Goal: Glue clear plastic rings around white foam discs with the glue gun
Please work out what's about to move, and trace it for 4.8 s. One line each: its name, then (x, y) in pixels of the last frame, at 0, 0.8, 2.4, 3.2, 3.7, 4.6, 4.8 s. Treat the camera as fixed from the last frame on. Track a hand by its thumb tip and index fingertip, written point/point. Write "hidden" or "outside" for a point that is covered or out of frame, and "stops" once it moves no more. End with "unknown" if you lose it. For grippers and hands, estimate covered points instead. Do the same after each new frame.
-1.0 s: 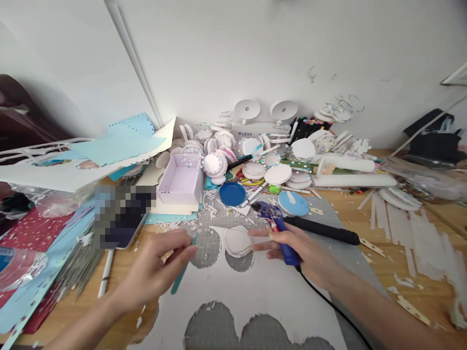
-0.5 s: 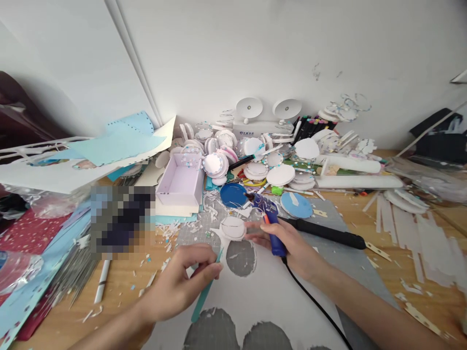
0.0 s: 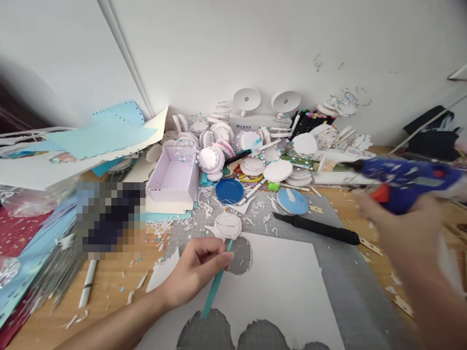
blue hot glue gun: (405, 180) (289, 234) hidden (382, 227) stops
teal tweezers: (217, 278) (220, 284) (224, 307) (259, 324) (310, 248) (295, 253) (293, 262)
white foam disc with coiled rings: (228, 225) (228, 225) (228, 225) (228, 225) (229, 225) (228, 253) (229, 259)
left hand: (234, 252)/(222, 276) (235, 264)/(224, 293) (236, 276)/(236, 303) (258, 269)/(252, 299) (230, 245)/(232, 225) (232, 270)/(230, 225) (234, 281)/(234, 237)
right hand: (350, 198)/(368, 202) (281, 249)/(283, 253) unknown

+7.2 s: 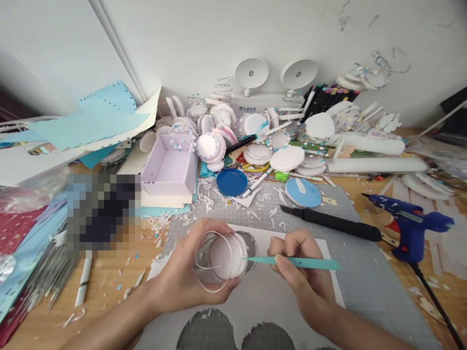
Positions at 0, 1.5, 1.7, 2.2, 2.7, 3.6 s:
teal tweezers: (293, 262) (303, 244) (314, 225) (256, 204) (280, 210) (273, 242)
white foam disc with coiled rings: (228, 256) (225, 251) (222, 243) (225, 247) (229, 262) (229, 262)
left hand: (231, 277)/(230, 234) (226, 272)/(230, 232) (226, 258)/(230, 226) (227, 262)/(236, 229) (240, 309)/(237, 233) (220, 245)/(226, 249)
right hand: (280, 250)/(290, 262) (292, 233)/(302, 245) (300, 216)/(306, 224) (244, 205)/(244, 206) (267, 209)/(270, 211) (263, 242)/(271, 242)

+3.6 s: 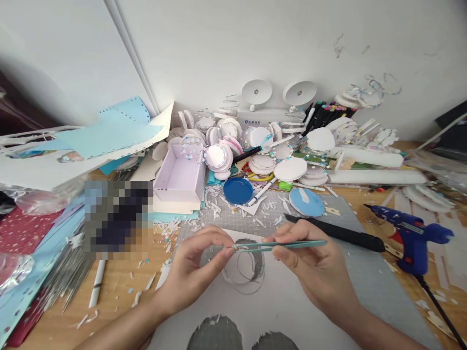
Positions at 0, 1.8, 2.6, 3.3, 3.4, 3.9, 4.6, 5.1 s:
blue hot glue gun: (412, 232) (412, 232) (412, 232) (412, 232) (412, 232) (408, 229) (340, 231) (317, 248)
teal tweezers: (282, 246) (374, 276) (185, 271) (194, 272) (201, 279) (213, 306) (220, 298) (229, 290)
white foam disc with coiled rings: (240, 265) (241, 273) (240, 284) (239, 247) stops
left hand: (231, 249)/(237, 252) (245, 280)/(257, 272) (194, 223)/(193, 248) (209, 232)/(207, 266) (213, 243)/(211, 276) (232, 275)/(226, 306) (234, 263)/(226, 291) (238, 275)/(235, 296)
right hand: (273, 247)/(280, 246) (311, 277)/(319, 285) (245, 315)/(241, 294) (350, 240)/(361, 249) (377, 250)/(401, 269) (397, 235)/(407, 247) (319, 238)/(330, 257) (300, 255)/(303, 264)

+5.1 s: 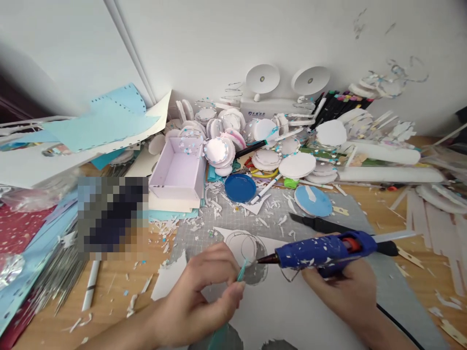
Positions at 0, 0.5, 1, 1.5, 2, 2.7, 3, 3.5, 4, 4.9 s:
blue hot glue gun: (326, 253) (323, 256) (364, 244) (396, 243) (438, 241) stops
teal tweezers: (231, 302) (230, 307) (228, 310) (228, 317) (226, 311) (310, 345) (355, 272) (324, 266) (320, 258) (333, 282)
white foam disc with coiled rings: (241, 248) (241, 248) (241, 248) (241, 248) (241, 248) (241, 248) (242, 248) (236, 241) (237, 239) (250, 258)
left hand: (240, 285)/(237, 309) (240, 287)/(237, 313) (243, 283)/(238, 314) (241, 277)/(244, 312) (229, 263)/(241, 295) (234, 273)/(252, 288) (242, 285)/(254, 268) (235, 258)/(238, 257) (234, 253)/(241, 258) (240, 282)/(248, 286)
right hand: (306, 259)/(309, 268) (301, 260)/(307, 270) (328, 239)/(343, 256) unknown

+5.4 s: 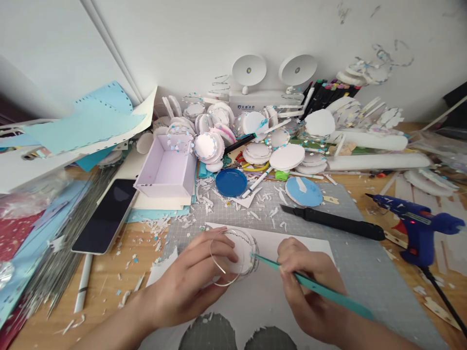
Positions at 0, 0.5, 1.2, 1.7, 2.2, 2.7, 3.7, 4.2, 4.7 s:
teal tweezers: (314, 286) (313, 261) (296, 249) (291, 245) (310, 231) (348, 174) (272, 198) (280, 199) (245, 210)
white foam disc with coiled rings: (238, 253) (237, 251) (236, 251) (237, 254) (238, 250) (234, 255) (225, 256) (227, 252) (242, 312)
left hand: (225, 275)/(233, 280) (224, 276)/(235, 279) (227, 276)/(233, 281) (224, 281)/(232, 287) (225, 276)/(234, 280) (231, 274)/(233, 286) (199, 232)/(209, 233) (222, 245)/(223, 247) (247, 297)/(251, 296)
right hand: (284, 272)/(285, 276) (290, 251)/(289, 252) (279, 240)/(278, 248) (278, 237)/(278, 246) (297, 223)/(299, 230) (327, 171)/(337, 170) (256, 201)/(263, 203) (262, 200)/(268, 202) (228, 215)/(233, 218)

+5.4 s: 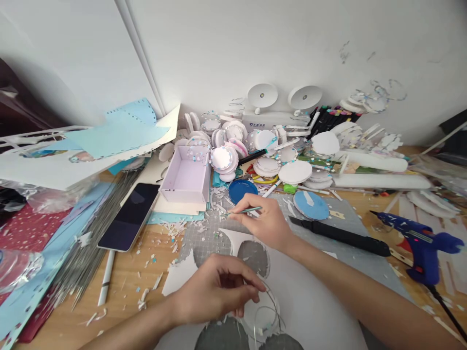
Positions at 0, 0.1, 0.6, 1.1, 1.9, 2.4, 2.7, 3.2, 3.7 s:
teal tweezers: (244, 211) (253, 208) (309, 235) (304, 252) (293, 252) (281, 271) (303, 247) (308, 240) (322, 251)
white foam disc with coiled rings: (260, 310) (262, 304) (243, 242) (247, 251) (233, 224) (235, 227) (237, 230) (254, 255) (254, 255)
left hand: (263, 294)/(269, 296) (261, 283)/(265, 284) (235, 238)/(242, 231) (233, 242)/(249, 235) (234, 233)/(219, 204) (238, 241)/(220, 206) (240, 246)/(222, 207) (258, 317)/(256, 230) (258, 310)/(259, 235)
right hand: (231, 214)/(234, 218) (241, 210)/(246, 213) (299, 236)/(308, 237) (292, 253)/(301, 255) (281, 253)/(290, 256) (266, 270)/(270, 277) (292, 247)/(302, 250) (303, 240)/(310, 242) (308, 259)/(320, 259)

